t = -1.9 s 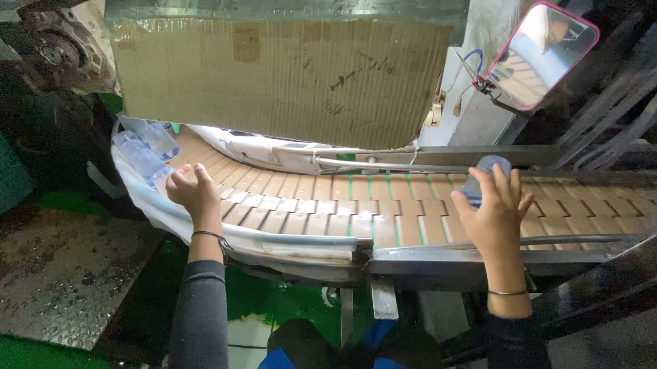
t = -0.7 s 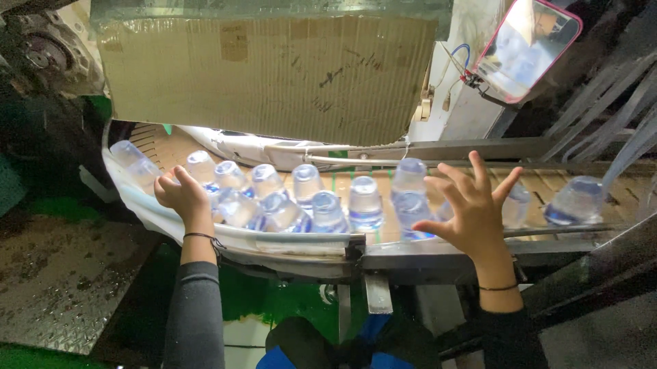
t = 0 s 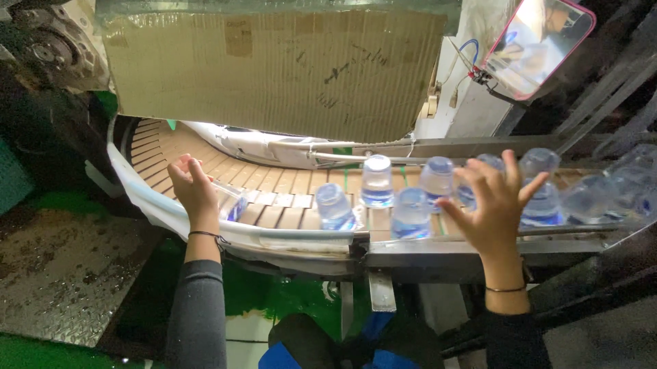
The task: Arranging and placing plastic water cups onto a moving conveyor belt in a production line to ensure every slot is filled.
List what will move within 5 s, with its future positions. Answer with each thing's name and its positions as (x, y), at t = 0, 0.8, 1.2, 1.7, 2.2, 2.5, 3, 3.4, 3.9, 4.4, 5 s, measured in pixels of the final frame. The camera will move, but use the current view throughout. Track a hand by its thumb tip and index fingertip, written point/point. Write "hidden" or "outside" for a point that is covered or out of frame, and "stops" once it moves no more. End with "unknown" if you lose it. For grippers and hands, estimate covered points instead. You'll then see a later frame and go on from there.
clear plastic water cup: (228, 202) (440, 211) (434, 202) (442, 189) (485, 181) (485, 181) hidden hidden hidden hidden hidden
clear plastic water cup: hidden hidden hidden hidden hidden hidden (232, 203) (232, 203) (455, 205) (537, 193) hidden
left hand: (189, 161)/(191, 160) (200, 161)/(196, 162) (201, 161)/(197, 163) (185, 166)/(179, 168) (185, 167)/(180, 168) (187, 166)/(181, 168) (197, 160)/(187, 167) (203, 160)/(204, 160) (209, 160)/(209, 160) (208, 164)/(206, 163) (186, 166)/(175, 167)
right hand: (442, 206)/(460, 173) (424, 217)/(436, 193) (436, 192)/(444, 170) (439, 193)/(462, 163) (445, 186)/(464, 165) (427, 206)/(448, 174) (432, 200)/(450, 179) (442, 191)/(453, 178) (465, 193)/(475, 177) (444, 193)/(463, 164) (438, 196)/(450, 172)

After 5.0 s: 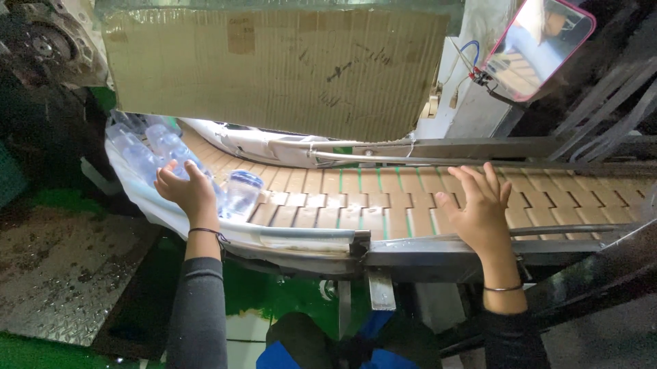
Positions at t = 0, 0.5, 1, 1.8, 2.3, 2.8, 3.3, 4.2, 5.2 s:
clear plastic water cup: (240, 195) (240, 195) (467, 186) hidden hidden hidden hidden hidden hidden
clear plastic water cup: hidden hidden hidden hidden hidden hidden hidden (220, 158) (272, 185)
clear plastic water cup: hidden hidden hidden hidden hidden hidden hidden (236, 204) (569, 192)
left hand: (187, 163)/(175, 164) (187, 162)/(178, 163) (190, 164)/(181, 164) (191, 163)/(186, 164) (201, 159)/(194, 160) (168, 166)/(162, 158) (198, 202)/(198, 189) (214, 149)/(176, 116) (290, 198)/(271, 165)
right hand: (438, 194)/(450, 171) (406, 216)/(419, 187) (437, 197)/(472, 159) (416, 208)/(429, 180) (435, 197)/(443, 181) (427, 202)/(434, 184) (427, 202)/(435, 185) (460, 184)/(467, 176) (591, 163)/(552, 165)

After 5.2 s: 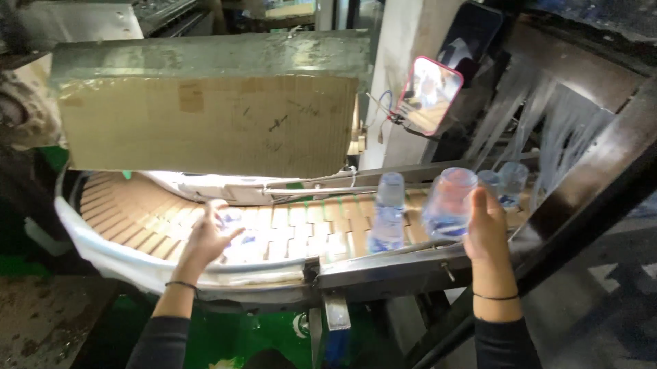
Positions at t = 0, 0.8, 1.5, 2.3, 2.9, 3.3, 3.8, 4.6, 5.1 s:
clear plastic water cup: (228, 223) (448, 209) hidden hidden hidden hidden hidden hidden hidden
clear plastic water cup: (450, 204) (368, 214) (519, 183) hidden hidden hidden hidden hidden hidden
clear plastic water cup: hidden hidden hidden (395, 184) (468, 284) (330, 240) (319, 245) (328, 189) (353, 138)
left hand: (247, 234)/(227, 206) (123, 267)/(106, 258) (216, 248)/(186, 231) (254, 274)/(246, 261) (255, 276)/(244, 263) (256, 274)/(245, 263) (258, 275)/(246, 262) (254, 276)/(245, 263) (254, 281)/(245, 263)
right hand: (469, 181)/(450, 184) (364, 218)/(374, 189) (395, 233)/(397, 229) (405, 216)/(425, 194) (490, 308)/(488, 301) (376, 268)/(345, 269) (371, 274)/(339, 274) (360, 227)/(374, 198) (326, 247)/(326, 226)

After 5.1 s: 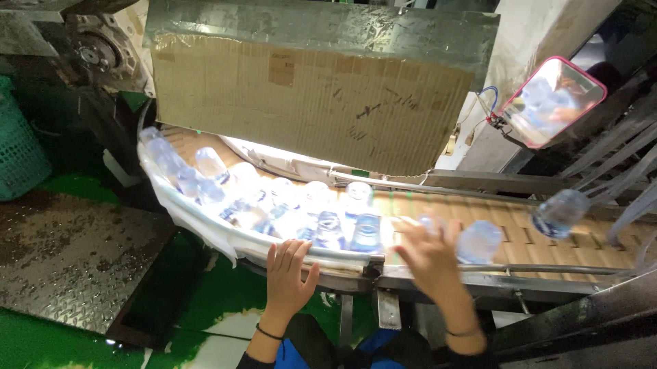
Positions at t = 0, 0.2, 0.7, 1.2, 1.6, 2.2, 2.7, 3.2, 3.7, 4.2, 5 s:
clear plastic water cup: hidden hidden (247, 205) (361, 219) (349, 227) (525, 243) hidden hidden hidden hidden hidden
left hand: (318, 264)/(311, 245) (318, 265)/(311, 244) (254, 214)/(212, 189) (367, 211)/(341, 170) (353, 226)/(337, 197) (220, 196)/(197, 183) (273, 225)/(273, 212) (261, 221)/(240, 203) (208, 203)/(191, 192) (307, 222)/(297, 200) (260, 211)/(247, 192)
right hand: (398, 249)/(396, 225) (481, 251)/(488, 228) (497, 256)/(507, 235) (502, 254)/(545, 226) (496, 255)/(527, 228) (494, 255)/(518, 228) (493, 255)/(517, 228) (494, 255)/(518, 229) (503, 251)/(531, 229) (499, 252)/(523, 231) (474, 233)/(487, 217)

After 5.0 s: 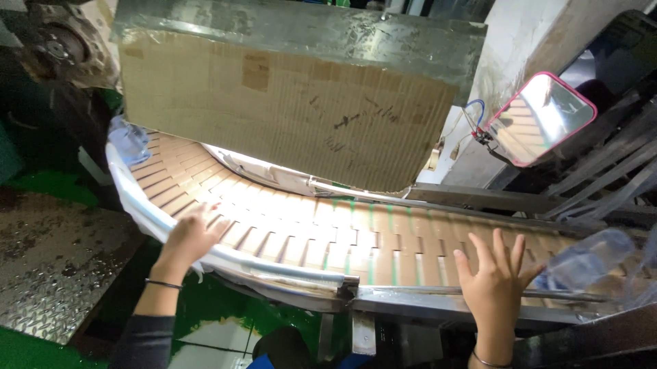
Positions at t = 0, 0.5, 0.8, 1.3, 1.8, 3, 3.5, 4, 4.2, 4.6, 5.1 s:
clear plastic water cup: hidden hidden hidden hidden hidden (339, 300) (302, 229) (417, 237) (417, 237) (417, 237) hidden
clear plastic water cup: hidden hidden hidden hidden hidden (480, 280) (421, 247) (522, 234) (522, 234) hidden hidden
left hand: (229, 225)/(217, 203) (194, 199)/(175, 183) (181, 196)/(169, 188) (176, 205)/(172, 201) (192, 202)/(177, 195) (339, 289)/(330, 236) (316, 231)/(291, 193) (234, 221)/(222, 207) (184, 212)/(173, 201) (288, 248)/(281, 238) (198, 218)/(189, 209)
right hand: (456, 256)/(470, 240) (455, 256)/(468, 241) (453, 256)/(467, 241) (454, 256)/(468, 241) (472, 252)/(481, 239) (474, 293)/(490, 255) (416, 256)/(431, 225) (412, 254)/(431, 226) (436, 245)/(451, 228) (436, 245)/(449, 233) (427, 249)/(445, 235)

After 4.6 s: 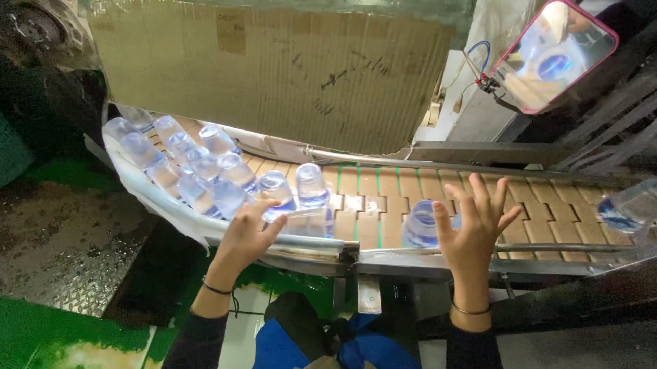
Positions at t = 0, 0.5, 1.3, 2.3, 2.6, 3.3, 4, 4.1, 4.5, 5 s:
left hand: (285, 217)/(280, 207) (194, 194)/(184, 186) (232, 153)/(223, 144) (191, 167)/(184, 163) (193, 167)/(183, 165) (191, 168)/(183, 167) (192, 167)/(185, 166) (192, 167)/(184, 165) (191, 166)/(185, 165) (231, 165)/(218, 158)
right hand: (434, 203)/(448, 190) (425, 208)/(444, 192) (419, 208)/(436, 195) (413, 216)/(424, 200) (411, 209)/(425, 197) (408, 220)/(429, 192) (434, 206)/(447, 195) (422, 207)/(440, 194) (421, 208)/(441, 193) (430, 208)/(437, 196)

